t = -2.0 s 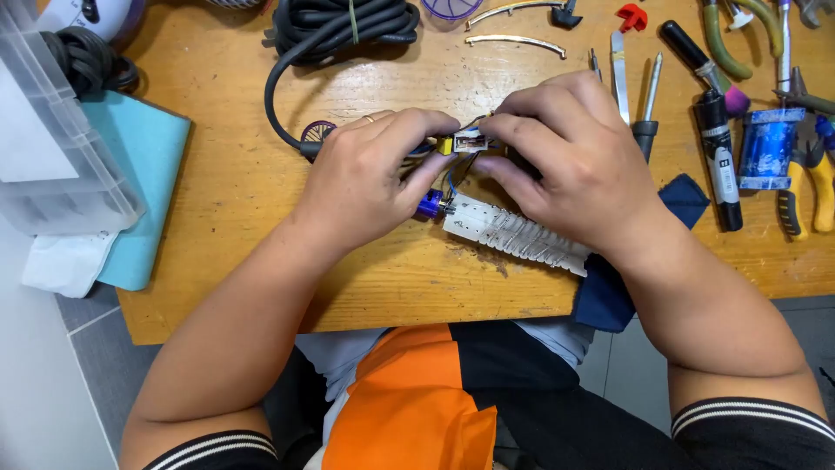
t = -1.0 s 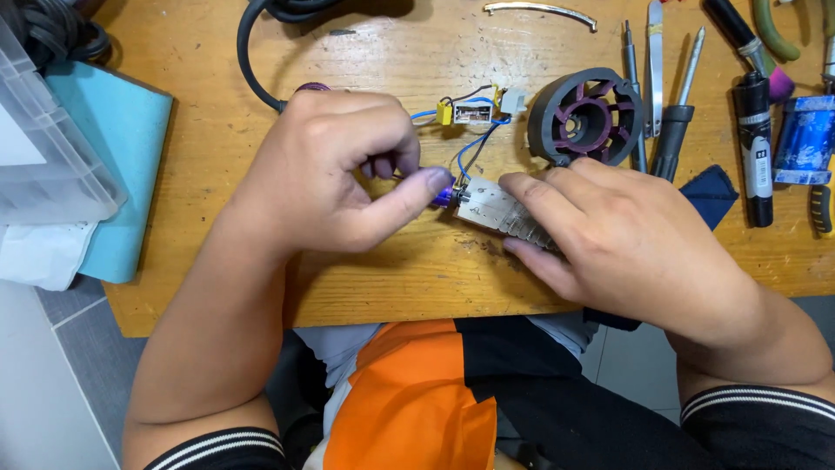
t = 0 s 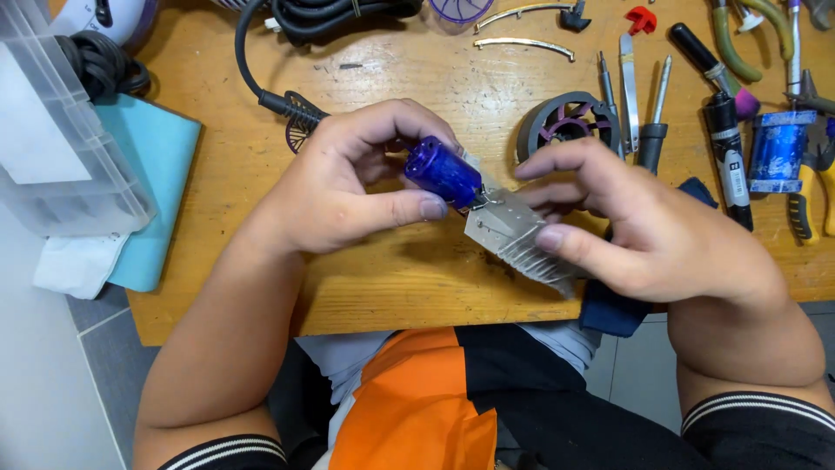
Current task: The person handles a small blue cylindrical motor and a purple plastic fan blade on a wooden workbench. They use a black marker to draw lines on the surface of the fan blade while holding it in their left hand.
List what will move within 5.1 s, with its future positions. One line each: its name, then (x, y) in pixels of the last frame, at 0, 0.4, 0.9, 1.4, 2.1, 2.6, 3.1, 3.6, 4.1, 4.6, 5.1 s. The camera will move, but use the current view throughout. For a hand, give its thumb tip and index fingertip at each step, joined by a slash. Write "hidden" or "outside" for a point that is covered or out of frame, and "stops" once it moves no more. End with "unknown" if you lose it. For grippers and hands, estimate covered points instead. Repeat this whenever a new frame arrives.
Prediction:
blue motor with attached heating element: (493, 219) (468, 230) (422, 252) (428, 260) (428, 261) (429, 261) (425, 255) (427, 257) (426, 256) (441, 213) (510, 184)
left hand: (443, 210)/(450, 151) (462, 201)/(477, 162) (473, 215)/(505, 198) (482, 227)/(505, 213) (485, 231)/(507, 213) (485, 231)/(506, 214) (467, 199)/(503, 200) (470, 197)/(505, 200) (470, 196)/(505, 197) (436, 144)/(464, 96) (450, 167)/(445, 124)
right hand: (547, 237)/(522, 170) (521, 244)/(505, 200) (533, 187)/(524, 155) (512, 195)/(513, 194) (509, 202)/(520, 201) (510, 200)/(519, 203) (519, 183)/(508, 181) (517, 186)/(511, 183) (519, 181)/(511, 182) (645, 82)/(638, 55) (532, 264)/(525, 136)

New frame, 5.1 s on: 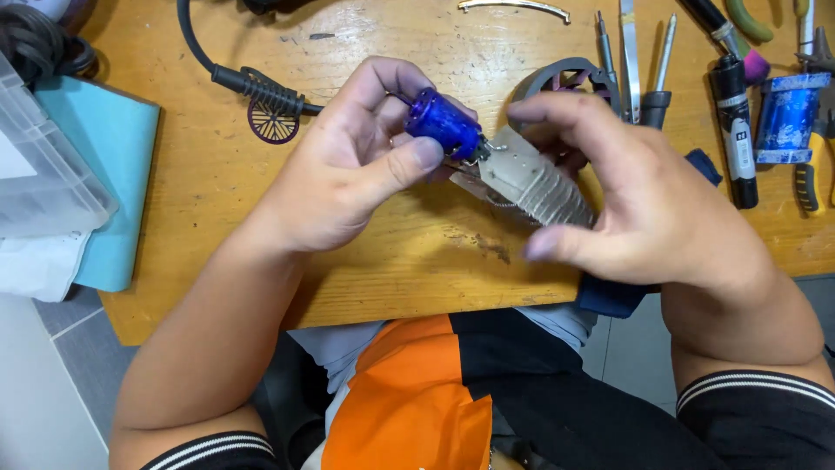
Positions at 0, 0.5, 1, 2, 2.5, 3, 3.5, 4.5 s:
blue motor with attached heating element: (502, 166) (505, 198) (475, 209) (492, 262) stops
black power cord with wired switches: (308, 108) (308, 108) (308, 108) (308, 108) (308, 108) (327, 125) (303, 106) (254, 124)
small round dark purple grille: (273, 111) (259, 112) (248, 114) outside outside stops
left hand: (435, 148)/(428, 99) (248, 31)/(222, 62) (291, 132)/(212, 113) outside (504, 48)/(499, 15) (345, 111)/(339, 94) (300, 55)/(289, 48) (466, 16)/outside
right hand: (527, 253)/(517, 111) (518, 237)/(510, 137) (497, 239)/(495, 138) (629, 62)/(659, 35) (545, 172)/(575, 16) (613, 63)/outside (663, 90)/(683, 72) (706, 43)/(740, 24)

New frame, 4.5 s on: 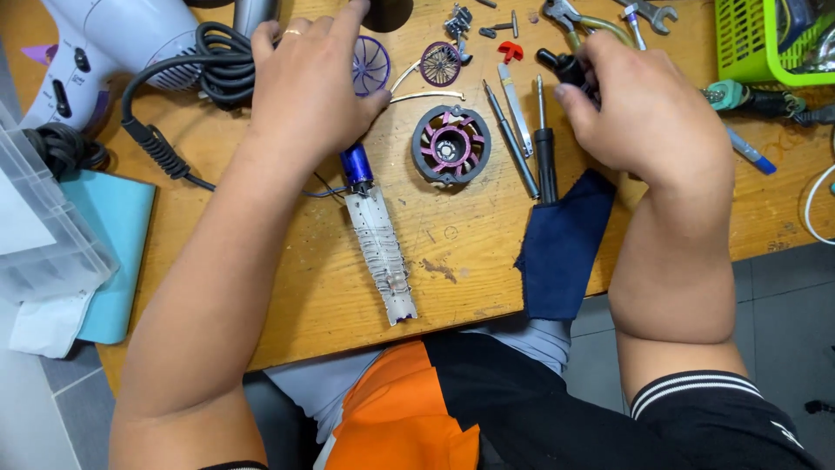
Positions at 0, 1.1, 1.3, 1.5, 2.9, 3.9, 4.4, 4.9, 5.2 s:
purple plastic fan blade: (364, 65) (379, 162) (383, 164) (388, 164) (397, 179) stops
black permanent marker: hidden (519, 91) (565, 123) (548, 135) (502, 195) (532, 168) (506, 200) (483, 217) (482, 218)
left hand: (388, 93)/(367, 2) (412, 193)/(372, 115) (409, 204)/(385, 120) (409, 203)/(390, 119) (425, 222)/(382, 147) (430, 224)/(386, 142) (421, 215)/(386, 134) stops
right hand: (565, 90)/(589, 74) (518, 96)/(534, 73) (500, 157)/(484, 103) (486, 154)/(464, 120) (435, 201)/(444, 157) (472, 188)/(465, 148) (463, 209)/(464, 158) (433, 220)/(440, 181) (431, 221)/(436, 186)

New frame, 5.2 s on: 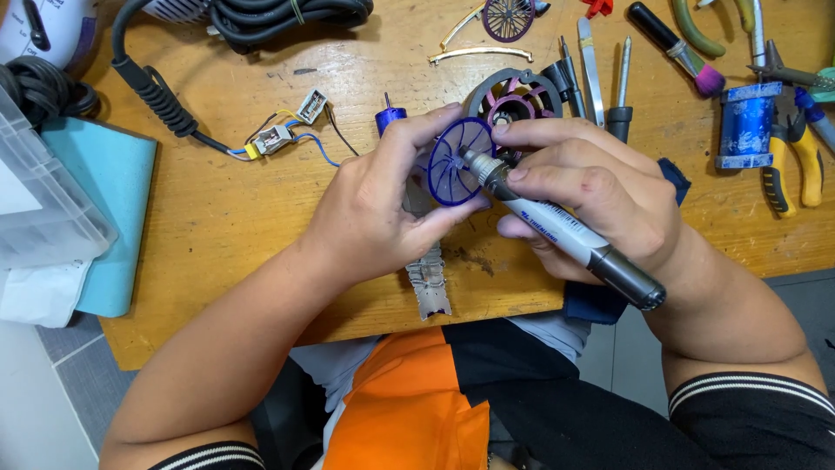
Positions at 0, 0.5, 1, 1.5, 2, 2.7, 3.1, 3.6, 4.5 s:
black permanent marker: (564, 227) (583, 218) (601, 209) (597, 208) (599, 213) (603, 211) (596, 216) (592, 219) (596, 225)
left hand: (477, 209)/(448, 111) (478, 207)/(460, 116) (482, 209)/(468, 116) (482, 210)/(468, 116) (479, 212)/(469, 117) (480, 216)/(470, 117) (475, 216)/(465, 117) (483, 217)/(451, 116) (481, 225)/(451, 123)
right hand: (498, 224)/(513, 183) (509, 222)/(526, 174) (523, 213)/(541, 159) (524, 211)/(542, 156) (524, 216)/(543, 162) (532, 212)/(547, 158) (518, 218)/(534, 171) (514, 218)/(536, 171) (520, 223)/(535, 174)

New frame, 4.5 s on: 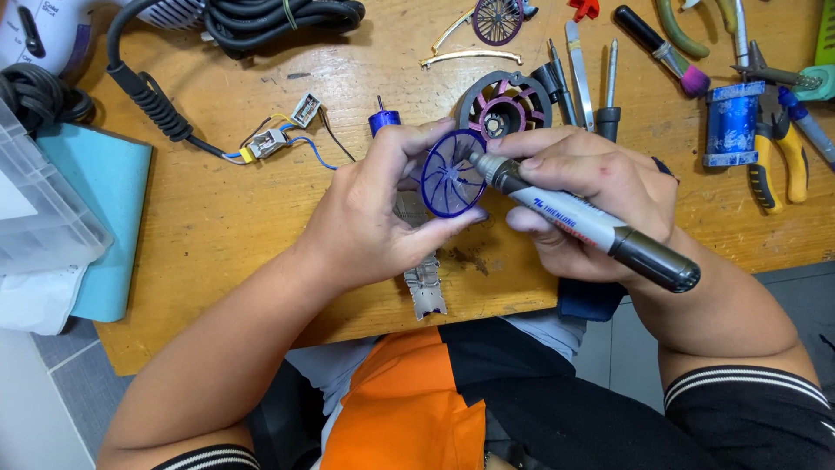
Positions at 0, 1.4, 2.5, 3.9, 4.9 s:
purple plastic fan blade: (454, 172) (446, 183) (449, 190) stops
black permanent marker: (584, 222) (584, 210) (558, 235) (562, 234) (566, 234)
left hand: (474, 224)/(442, 124) (473, 228)/(440, 138) (482, 235)/(437, 150) stops
right hand: (512, 222)/(525, 173) (518, 216)/(526, 159) (500, 231)/(518, 191) (500, 236)/(518, 194) (508, 230)/(521, 189)

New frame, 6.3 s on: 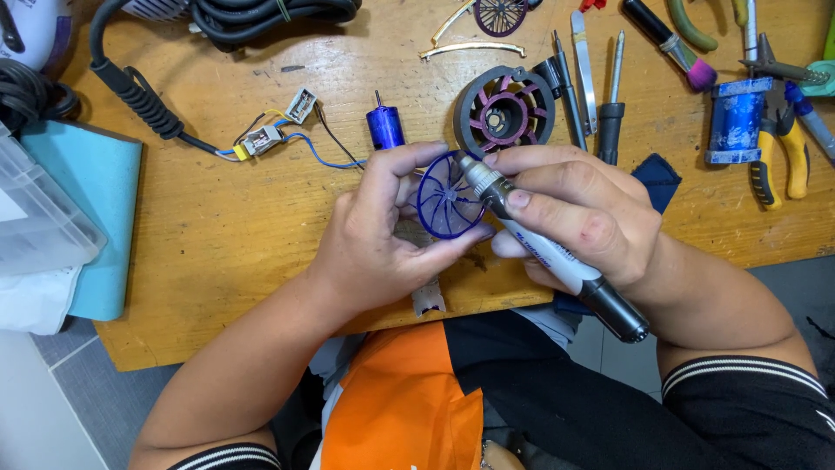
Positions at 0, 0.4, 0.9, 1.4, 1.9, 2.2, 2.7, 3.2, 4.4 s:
purple plastic fan blade: (451, 195) (452, 193) (454, 194) (455, 195) (453, 191) (453, 191) (440, 164) (450, 170) (459, 175)
black permanent marker: (552, 245) (551, 246) (557, 249) (563, 247) (565, 246) (576, 243) (605, 235) (599, 228) (561, 245)
left hand: (485, 239)/(440, 149) (484, 240)/(439, 148) (484, 241)/(441, 149) (483, 242)/(443, 150) (482, 235)/(441, 145) (483, 236)/(444, 144) (434, 206)/(431, 118) (416, 178)/(424, 133) (436, 202)/(451, 124)
right hand: (491, 241)/(513, 202) (489, 242)/(510, 205) (496, 247)/(515, 205) (504, 243)/(521, 203) (505, 245)/(519, 203) (510, 242)/(526, 199) (550, 246)/(556, 185) (536, 227)/(555, 177) (497, 240)/(512, 200)

